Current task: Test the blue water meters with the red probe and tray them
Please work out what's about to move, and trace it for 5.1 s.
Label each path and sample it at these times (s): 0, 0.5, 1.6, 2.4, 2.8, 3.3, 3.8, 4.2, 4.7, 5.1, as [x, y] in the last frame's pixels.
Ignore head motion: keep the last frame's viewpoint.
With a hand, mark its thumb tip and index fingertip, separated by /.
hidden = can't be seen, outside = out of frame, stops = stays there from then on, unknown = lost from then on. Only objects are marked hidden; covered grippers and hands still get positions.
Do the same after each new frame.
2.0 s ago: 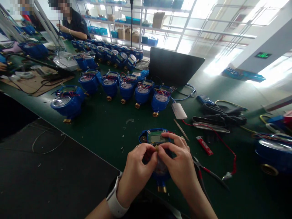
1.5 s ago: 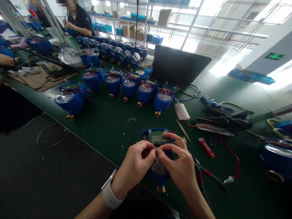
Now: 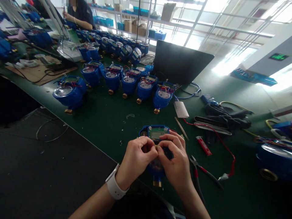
small piece of yellowish tape: [156, 147] [158, 147] [159, 147] [163, 148] stops
left hand: [154, 148]/[156, 152] [154, 150]/[156, 153] [156, 149]/[157, 152] [160, 149]/[162, 154] [158, 149]/[160, 155] [158, 146]/[158, 153] [157, 149]/[158, 155] [157, 147]/[159, 154] [160, 147]/[159, 156] [157, 147]/[156, 156]
right hand: [158, 145]/[157, 148] [161, 145]/[159, 149] [162, 146]/[160, 150] [165, 147]/[161, 150] [165, 147]/[162, 150] [161, 147]/[159, 151] [164, 147]/[162, 152] stops

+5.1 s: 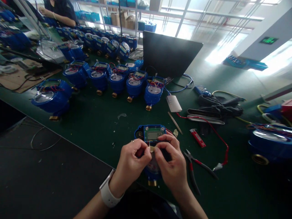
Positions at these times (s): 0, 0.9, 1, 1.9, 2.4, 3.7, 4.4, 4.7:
left hand: [147, 148]/[147, 157] [149, 148]/[148, 157] [148, 146]/[148, 155] [148, 150]/[144, 159] [149, 150]/[146, 156] [152, 156]/[152, 155] [153, 152]/[150, 154] [154, 152]/[152, 153]

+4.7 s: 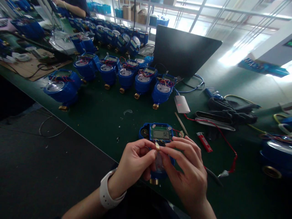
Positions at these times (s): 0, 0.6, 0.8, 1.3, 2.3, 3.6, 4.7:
left hand: [161, 151]/[158, 152] [162, 155]/[163, 159] [161, 154]/[163, 157] [160, 155]/[161, 159] stops

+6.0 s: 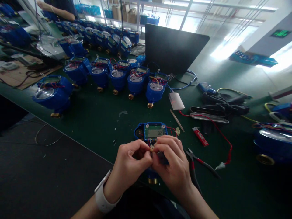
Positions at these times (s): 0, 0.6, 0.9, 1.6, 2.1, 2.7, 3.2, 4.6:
small piece of yellowish tape: [152, 148] [152, 148] [153, 148] [153, 146] [154, 148] [164, 157] [185, 127] [177, 131]
red and black cutting pliers: [196, 161] [196, 161] [196, 161] [196, 161] [196, 161] [196, 161] [196, 161] [200, 167]
left hand: [148, 153]/[151, 157] [150, 153]/[152, 156] [149, 152]/[151, 157] [151, 148]/[153, 156] [149, 151]/[149, 158] [151, 154]/[151, 149] [150, 154]/[154, 152] [147, 146]/[153, 145]
right hand: [155, 149]/[153, 153] [159, 152]/[154, 153] [157, 149]/[156, 154] [157, 149]/[155, 154] [163, 146]/[160, 149] [178, 164]/[174, 165] [188, 128]/[184, 132] [208, 174]/[197, 164]

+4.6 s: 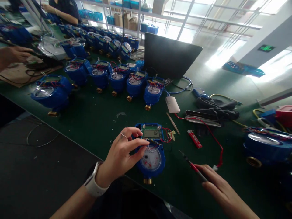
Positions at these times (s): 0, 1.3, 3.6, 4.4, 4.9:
red and black cutting pliers: [194, 167] [170, 158] [186, 163] stops
red probe cable with whitish tip: [218, 167] [218, 167] [227, 172] [173, 128] [169, 128]
left hand: [143, 145]/[149, 145] [148, 150]/[149, 147] unknown
right hand: [201, 175]/[191, 165] [178, 166]/[164, 156] [217, 165]/[220, 170] [171, 135]/[168, 132] [168, 136]/[166, 133]

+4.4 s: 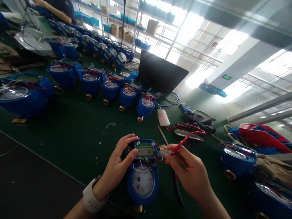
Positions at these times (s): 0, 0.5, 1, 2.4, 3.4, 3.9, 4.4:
red probe cable with whitish tip: [171, 150] [164, 148] [161, 148] [158, 146] [160, 149] [160, 150] [158, 147]
right hand: [166, 154]/[163, 151] [163, 155]/[160, 152] [162, 155]/[160, 152] [158, 153]/[156, 153] [161, 154]/[159, 151] [161, 155]/[159, 151] [159, 153]/[158, 150]

